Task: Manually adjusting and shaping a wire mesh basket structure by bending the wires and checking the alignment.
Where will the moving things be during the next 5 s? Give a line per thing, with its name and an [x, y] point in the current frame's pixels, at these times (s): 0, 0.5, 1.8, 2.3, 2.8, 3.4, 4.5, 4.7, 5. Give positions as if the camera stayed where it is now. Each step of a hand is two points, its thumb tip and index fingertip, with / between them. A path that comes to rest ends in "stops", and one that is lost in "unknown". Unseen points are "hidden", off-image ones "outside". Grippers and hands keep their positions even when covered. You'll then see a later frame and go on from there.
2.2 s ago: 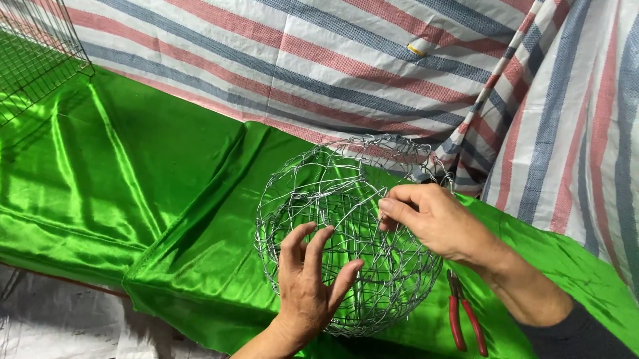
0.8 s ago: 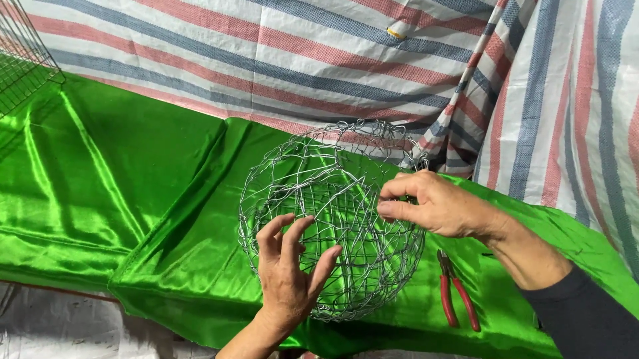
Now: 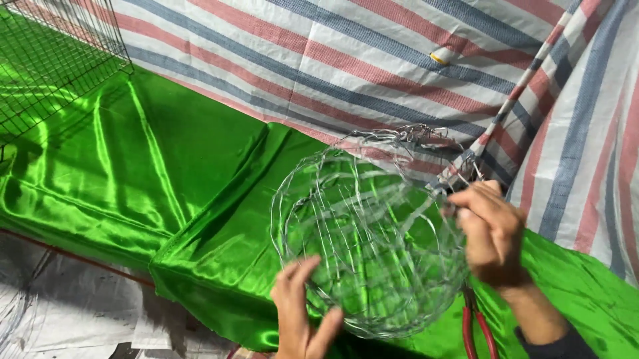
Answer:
wire mesh basket: [371, 231] [382, 230] [388, 237] [379, 221] [370, 213] [396, 242] [390, 257] [398, 260] [401, 268]
left hand: [338, 307]/[319, 258] [354, 300]/[346, 275] [357, 276]/[344, 248] [357, 274]/[360, 278] [347, 267]/[345, 251] [346, 313]/[349, 269] [465, 193]/[434, 136] [451, 215]/[428, 147] [441, 235]/[424, 157]
right hand: [463, 212]/[446, 216] [443, 212]/[430, 208] [423, 216]/[432, 223] [397, 202]/[418, 223] [401, 188]/[415, 214] [455, 215]/[471, 252] [450, 216]/[460, 172] [459, 221]/[463, 180] [470, 233]/[473, 189]

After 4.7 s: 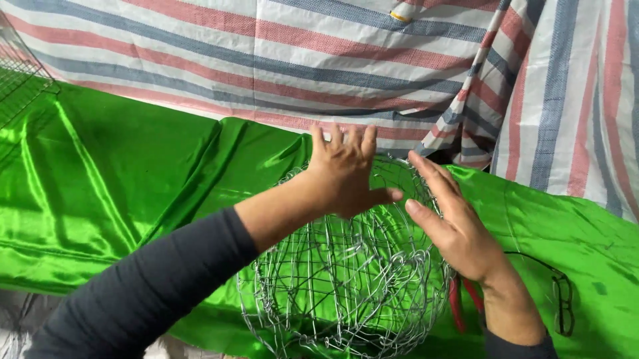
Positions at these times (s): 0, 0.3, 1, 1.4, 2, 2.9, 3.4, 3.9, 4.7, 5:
wire mesh basket: [347, 257] [355, 264] [329, 253] [316, 236] [299, 261] [314, 245] [292, 244] [292, 244] [309, 238] [307, 237]
left hand: [407, 194]/[376, 122] [405, 215]/[374, 133] [346, 120]/[357, 118] [323, 122]/[337, 120] [331, 138]/[352, 127] [373, 190]/[402, 157] unknown
right hand: [410, 203]/[414, 154] [424, 214]/[424, 163] [400, 186]/[408, 124] [366, 165]/[378, 125] [389, 344]/[390, 337] [437, 342]/[431, 323] [412, 244]/[410, 230] [362, 205]/[367, 156] [320, 178]/[339, 132] [333, 185]/[348, 133]

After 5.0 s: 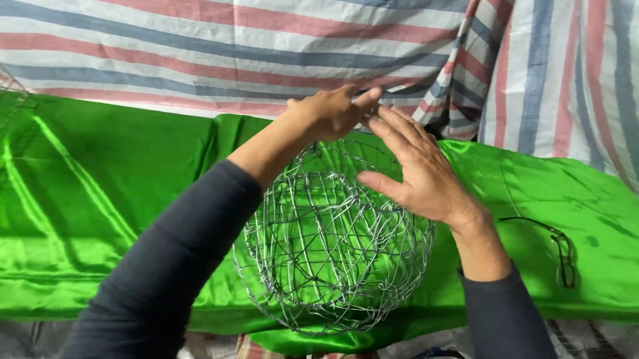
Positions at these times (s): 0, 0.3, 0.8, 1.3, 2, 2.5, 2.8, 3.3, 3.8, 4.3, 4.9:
wire mesh basket: [336, 229] [334, 229] [343, 230] [346, 241] [339, 227] [335, 217] [330, 218] [328, 220] [331, 217] [337, 223] [337, 223]
left hand: [374, 110]/[378, 84] [353, 113]/[318, 121] [368, 102]/[339, 103] [205, 264]/[217, 244] [271, 318]/[279, 298] [264, 320]/[242, 295] [271, 311]/[260, 290] [276, 306]/[257, 289] [294, 327]/[266, 298] [282, 324]/[257, 293] [301, 275]/[282, 195]
right hand: [360, 177]/[367, 122] [350, 178]/[342, 127] [371, 205]/[383, 209] [399, 275]/[404, 257] [292, 354]/[297, 317] [292, 329]/[305, 326] [284, 324]/[307, 337] [292, 325]/[300, 322] [317, 330]/[328, 325] [345, 335]/[349, 329] [400, 236]/[391, 176]

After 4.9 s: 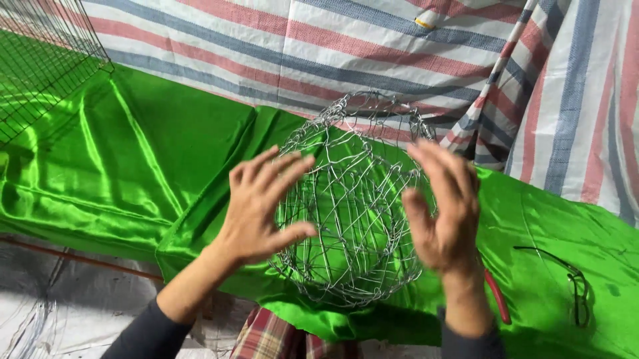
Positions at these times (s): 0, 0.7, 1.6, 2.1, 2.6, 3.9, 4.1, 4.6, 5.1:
wire mesh basket: [354, 199] [359, 200] [361, 228] [362, 222] [363, 221] [348, 200] [350, 194] [357, 193] [356, 189]
left hand: [313, 223]/[309, 154] [378, 139]/[369, 96] [321, 317]/[308, 281] [284, 121]/[297, 112] [340, 126]/[347, 123] [323, 273]/[298, 233] [336, 279]/[313, 245] [304, 228]/[304, 221] [290, 244]/[267, 208]
right hand: [408, 194]/[407, 150] [384, 135]/[382, 116] [382, 188]/[397, 209] [453, 150]/[449, 124] [444, 177]/[454, 139] [423, 265]/[442, 251] [424, 260]/[440, 239] [393, 278]/[409, 253] [439, 251]/[452, 230]

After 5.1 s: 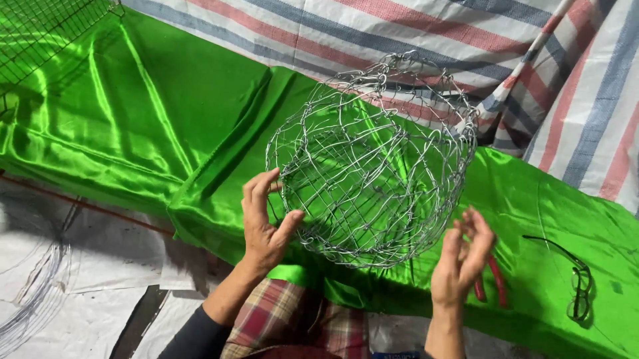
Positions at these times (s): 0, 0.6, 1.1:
left hand: [300, 211]/[278, 173] [296, 198]/[296, 179] [294, 195]/[290, 173]
right hand: [451, 234]/[467, 213] [433, 229]/[431, 206] [418, 234]/[427, 220]

